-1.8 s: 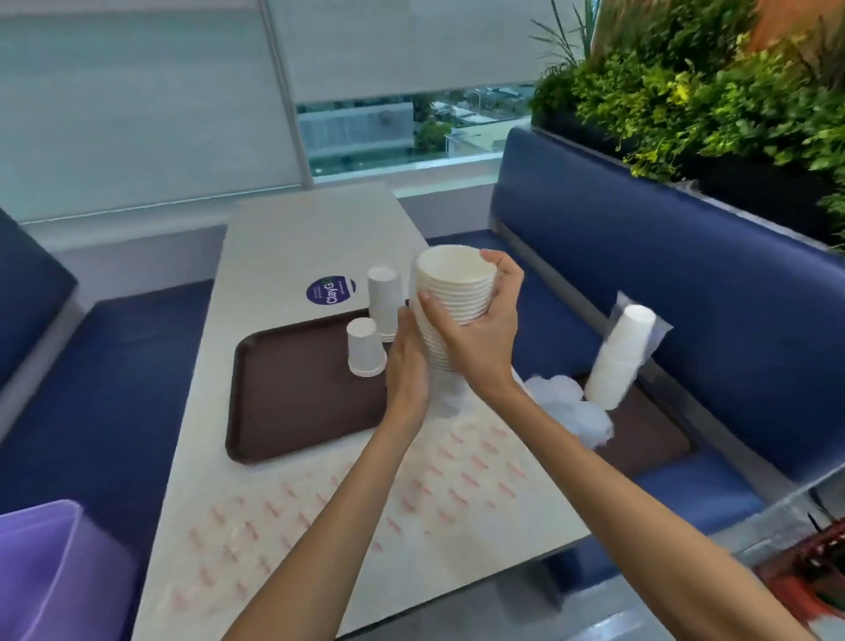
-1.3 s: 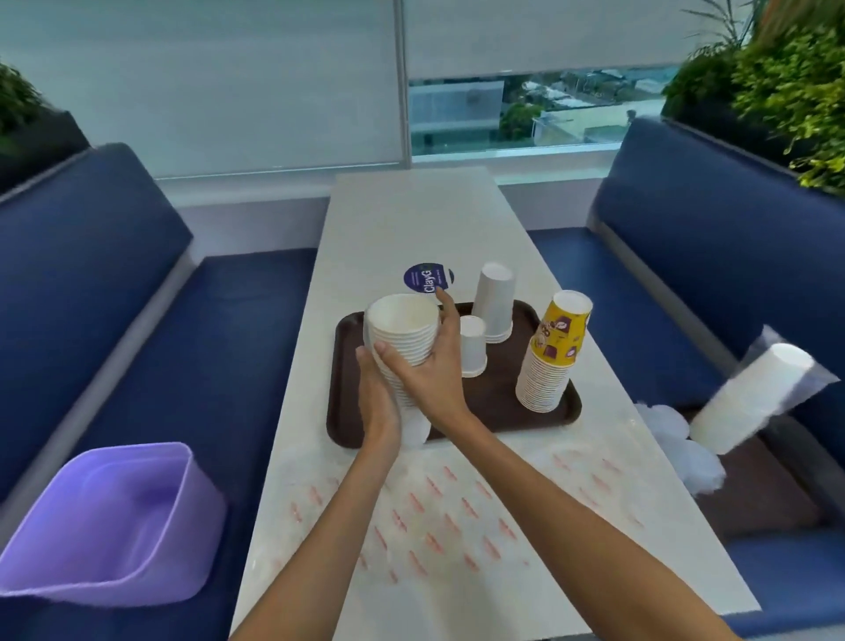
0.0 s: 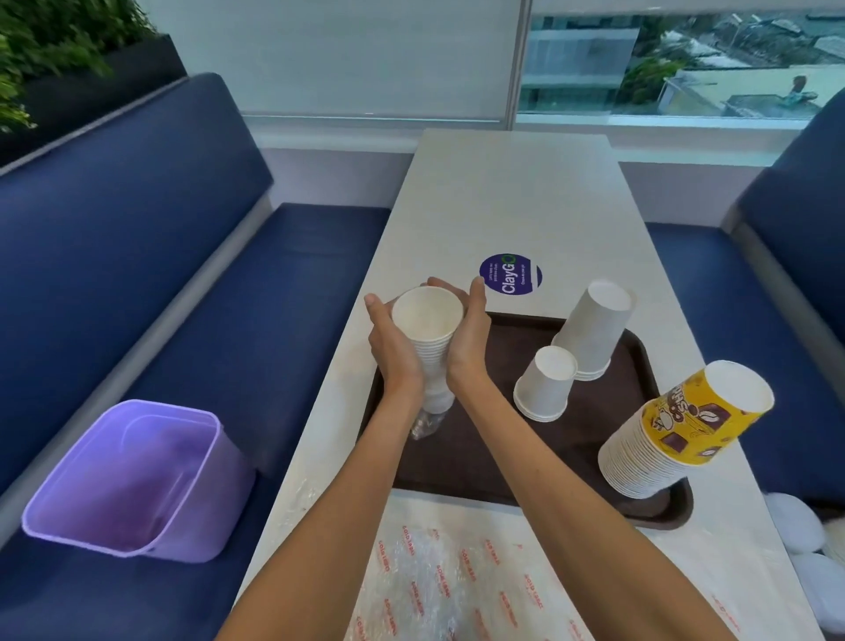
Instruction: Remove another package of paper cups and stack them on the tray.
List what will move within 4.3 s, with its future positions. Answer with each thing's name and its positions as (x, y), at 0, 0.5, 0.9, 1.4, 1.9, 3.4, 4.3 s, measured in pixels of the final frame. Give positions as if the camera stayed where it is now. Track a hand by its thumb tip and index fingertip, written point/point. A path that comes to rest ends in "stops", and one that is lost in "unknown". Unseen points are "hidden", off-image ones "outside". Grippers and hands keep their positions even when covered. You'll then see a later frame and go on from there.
stack of white paper cups in clear plastic sleeve: (429, 354) (432, 333) (437, 336) (431, 350) (431, 331) stops
left hand: (373, 295)/(420, 292) (384, 292)/(412, 285) (395, 319)/(425, 320) (382, 342)/(399, 345) (375, 285)/(413, 276) (388, 306)/(414, 299) (369, 274)/(395, 263)
right hand: (475, 282)/(425, 286) (472, 285)/(436, 294) (467, 318)/(435, 322) (457, 348)/(453, 333) (478, 280)/(439, 275) (477, 299)/(444, 292) (480, 256)/(440, 252)

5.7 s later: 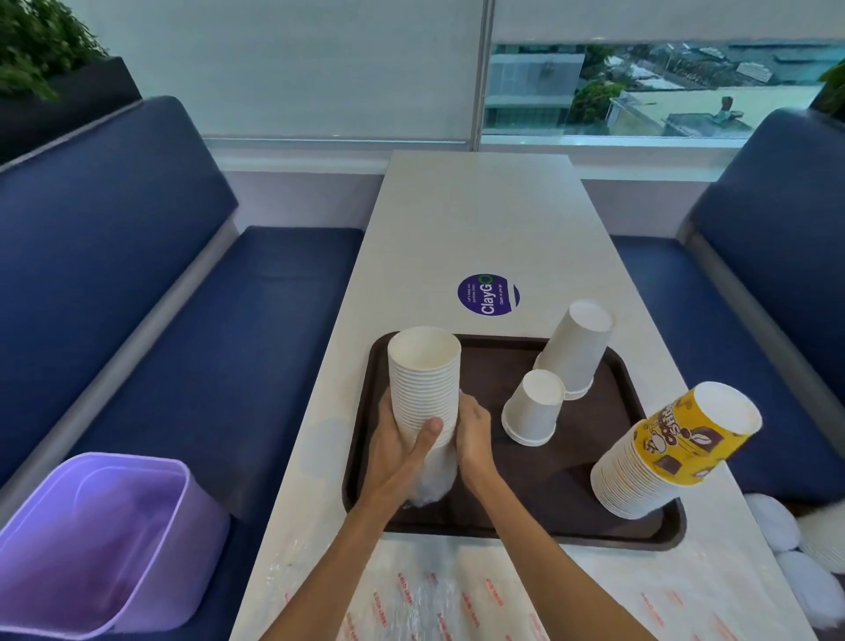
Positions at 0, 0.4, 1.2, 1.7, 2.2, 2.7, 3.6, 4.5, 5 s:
stack of white paper cups in clear plastic sleeve: (425, 407) (433, 431) (424, 436) (417, 426) (413, 429) (415, 427) (418, 428) (428, 438) (428, 442)
white paper cup: hidden (438, 390) (421, 407) (407, 388) (459, 394) (572, 368) (552, 455) stops
white paper cup: hidden hidden hidden hidden (411, 390) (413, 392) (416, 393) (423, 406) (421, 395)
left hand: (453, 419)/(404, 379) (461, 449)/(400, 391) (456, 441)/(394, 378) (375, 371)/(343, 352) (447, 442)/(384, 378) (446, 446)/(384, 383) (447, 446)/(387, 381) (458, 442)/(395, 382) (458, 446)/(399, 383)
right hand: (449, 393)/(437, 399) (484, 385)/(446, 398) (402, 415)/(426, 346) (382, 384)/(407, 324) (465, 363)/(486, 329) (519, 379)/(568, 343) (485, 335)/(521, 303) (400, 424)/(424, 364) (396, 399)/(417, 336)

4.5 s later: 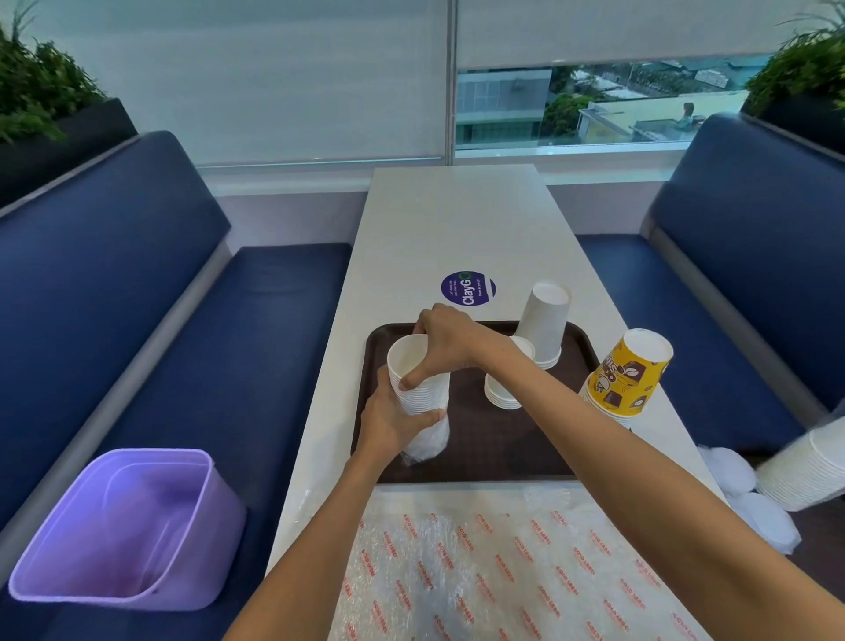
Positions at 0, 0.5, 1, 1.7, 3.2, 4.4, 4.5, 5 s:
stack of white paper cups in clear plastic sleeve: (421, 400) (421, 403) (420, 399) (418, 396) (423, 397) (419, 387) (421, 385) (426, 382)
white paper cup: (413, 361) (411, 350) (443, 337) (521, 333) (512, 364) (512, 364) (512, 364) hidden
white paper cup: hidden hidden (413, 365) (415, 365) (413, 361) (496, 304) (519, 299) (513, 359)
left hand: (446, 400)/(390, 358) (446, 403)/(394, 358) (445, 406)/(393, 355) (443, 407)/(393, 356) (452, 408)/(392, 363) (442, 381)/(391, 348) (446, 379)/(396, 345) (449, 379)/(402, 342)
right hand: (396, 380)/(413, 335) (392, 359)/(406, 312) (454, 357)/(459, 325) (497, 347)/(539, 323) (393, 379)/(413, 344) (474, 327)/(503, 302) (494, 320)/(532, 297) (503, 323)/(557, 296)

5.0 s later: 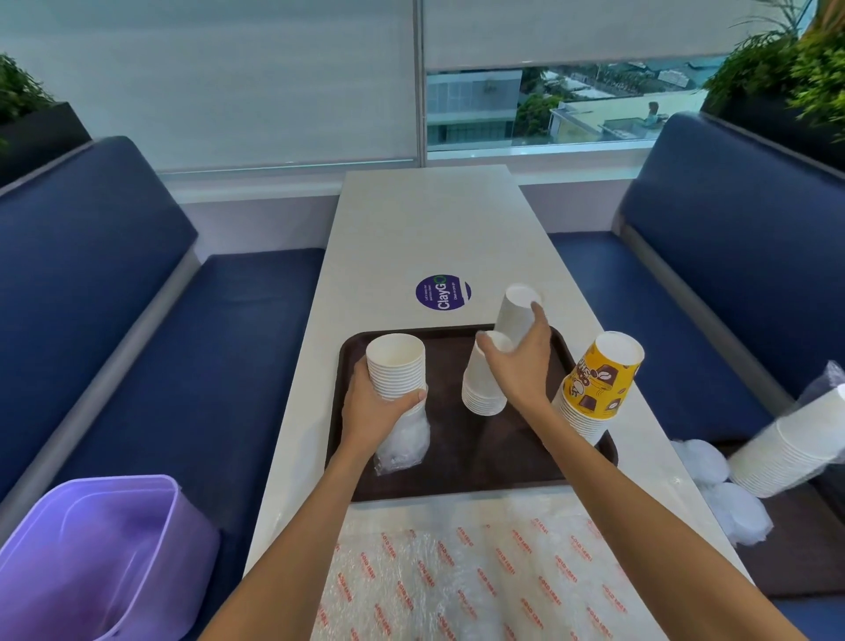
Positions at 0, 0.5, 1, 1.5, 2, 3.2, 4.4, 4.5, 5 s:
stack of white paper cups in clear plastic sleeve: (400, 394) (400, 397) (400, 395) (382, 400) (391, 400) stops
white paper cup: (395, 354) (394, 352) (389, 348) (383, 328) (434, 325) (485, 356) stops
left hand: (424, 389)/(374, 352) (420, 385)/(372, 351) (421, 385)/(365, 362) (409, 391)/(357, 364) (417, 398)/(360, 365) (412, 395)/(366, 365) (413, 404)/(368, 371) (417, 389)/(363, 372) (410, 405)/(369, 371)
right hand: (476, 329)/(529, 300) (376, 363)/(395, 336) (369, 359)/(392, 343) (382, 313)/(401, 297) (418, 354)/(435, 328) (364, 359)/(386, 322) (360, 359)/(386, 340) (358, 360)/(386, 337) (363, 356)/(380, 321)

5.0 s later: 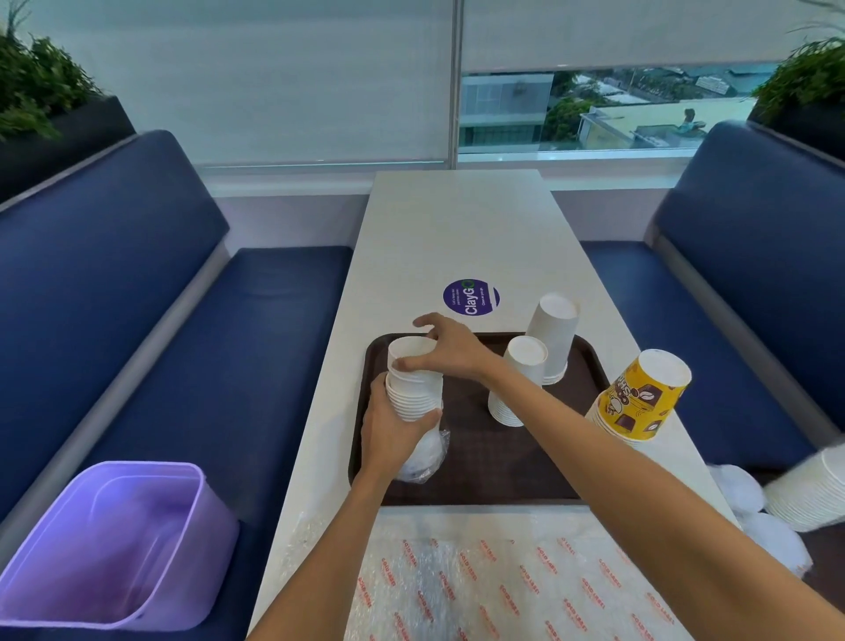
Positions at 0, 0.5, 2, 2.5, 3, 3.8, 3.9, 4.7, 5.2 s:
white paper cup: (413, 357) (409, 363) (434, 344) (525, 301) (524, 364) stops
white paper cup: hidden hidden hidden (413, 370) (415, 371) (409, 364) (409, 363) (421, 344) (450, 373)
left hand: (438, 411)/(398, 374) (436, 395)/(385, 362) (437, 400)/(385, 364) (438, 405)/(386, 367) (438, 405)/(385, 368) (431, 399)/(383, 370) (430, 398)/(382, 369) (441, 401)/(390, 375) (433, 409)/(377, 378)
right hand: (394, 359)/(412, 324) (409, 377)/(414, 352) (435, 345)/(443, 315) (498, 316)/(538, 288) (507, 333)/(562, 303) (413, 378)/(413, 361) (413, 376)/(413, 360) (400, 347)/(426, 304) (444, 390)/(449, 346)

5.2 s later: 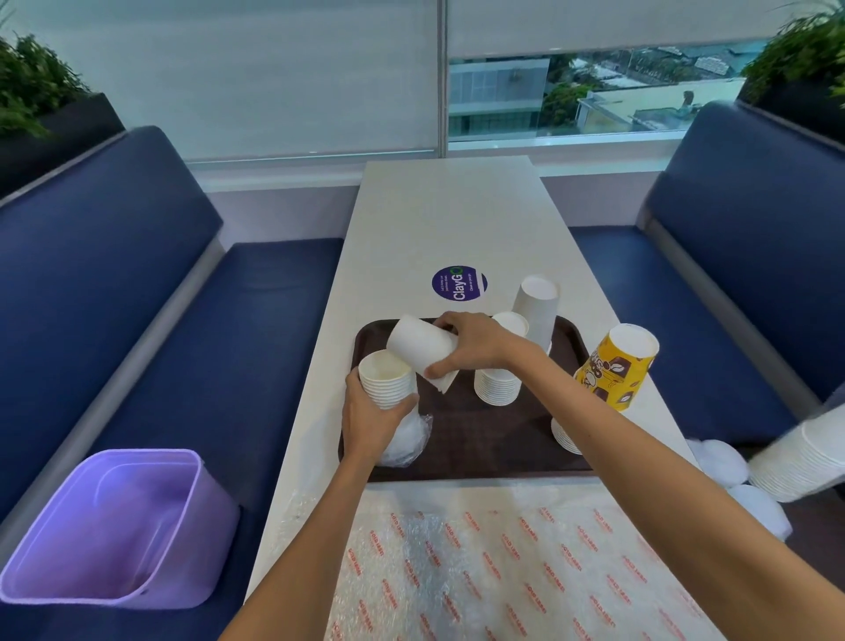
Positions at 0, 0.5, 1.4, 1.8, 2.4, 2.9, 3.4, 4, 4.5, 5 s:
white paper cup: (425, 350) (513, 292) (500, 333) (500, 333) (500, 333) (500, 333) (500, 333) (500, 333) hidden hidden
white paper cup: (384, 370) (397, 373) (404, 364) (400, 358) (405, 353) (405, 326) (415, 341) (515, 300) (511, 332) (511, 332)
left hand: (417, 389)/(363, 361) (428, 399)/(372, 366) (432, 392)/(379, 364) (425, 386)/(378, 362) (430, 384)/(382, 361) (426, 391)/(377, 364) (415, 390)/(367, 368) (424, 395)/(372, 367) (430, 395)/(380, 366) (429, 392)/(380, 369)
right hand: (426, 370)/(431, 328) (486, 310)/(530, 277) (403, 369)/(422, 331) (401, 372)/(407, 353) (388, 364)/(413, 338) (389, 315)/(415, 272) (415, 372)/(429, 334) (485, 314)/(537, 291) (440, 309)/(481, 271) (400, 367)/(413, 352)

